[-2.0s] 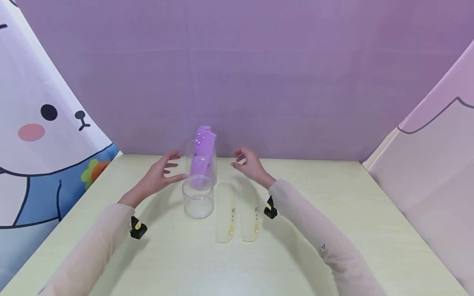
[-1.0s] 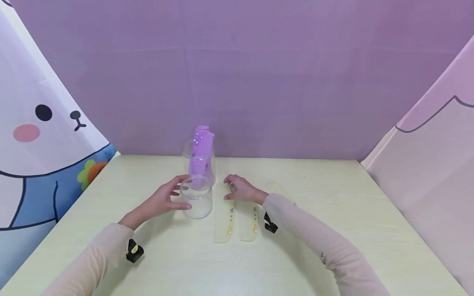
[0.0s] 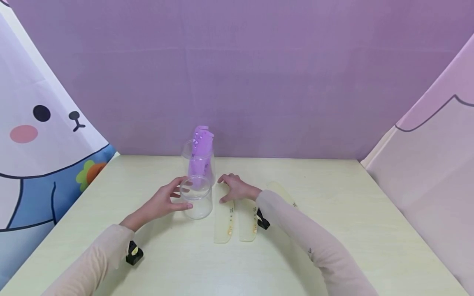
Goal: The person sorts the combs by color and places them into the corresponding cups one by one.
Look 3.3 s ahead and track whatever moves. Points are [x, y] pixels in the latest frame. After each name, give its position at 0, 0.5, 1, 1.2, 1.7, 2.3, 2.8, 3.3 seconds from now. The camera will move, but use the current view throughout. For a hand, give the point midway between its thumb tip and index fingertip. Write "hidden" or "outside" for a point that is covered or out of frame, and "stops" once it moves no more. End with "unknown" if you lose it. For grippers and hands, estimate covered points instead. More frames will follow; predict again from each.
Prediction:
translucent pale yellow comb: [224, 215] [224, 213] [225, 211] [225, 209] [224, 204] [224, 193] [226, 168] [227, 150]
right hand: [218, 192] [218, 190] [220, 186] [220, 182] [223, 175] [225, 164] [231, 141] [235, 123]

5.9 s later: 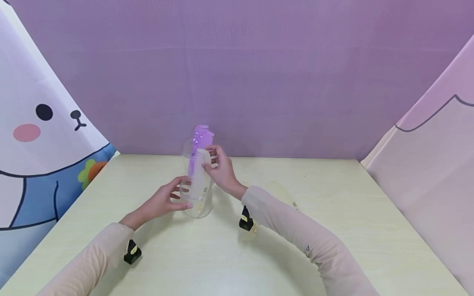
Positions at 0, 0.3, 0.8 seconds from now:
right hand: [203, 157] [204, 158] [215, 159]

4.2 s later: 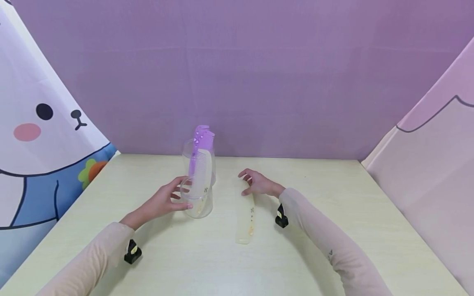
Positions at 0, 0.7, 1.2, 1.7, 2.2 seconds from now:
translucent pale yellow comb: [246, 211] [243, 206] [243, 198] [244, 189] [245, 169]
right hand: [238, 186] [240, 179] [243, 170] [246, 161] [250, 142]

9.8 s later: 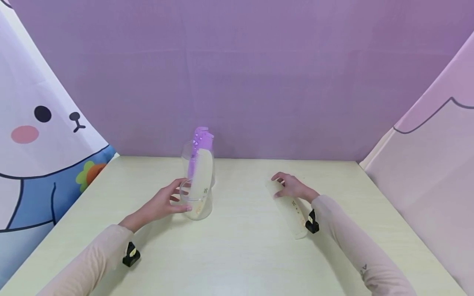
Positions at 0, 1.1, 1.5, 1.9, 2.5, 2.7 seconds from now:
translucent pale yellow comb: [288, 210] [278, 191] [267, 182] [254, 173] [239, 158] [233, 152]
right hand: [271, 188] [273, 163] [265, 154] [257, 146] [247, 130] [242, 126]

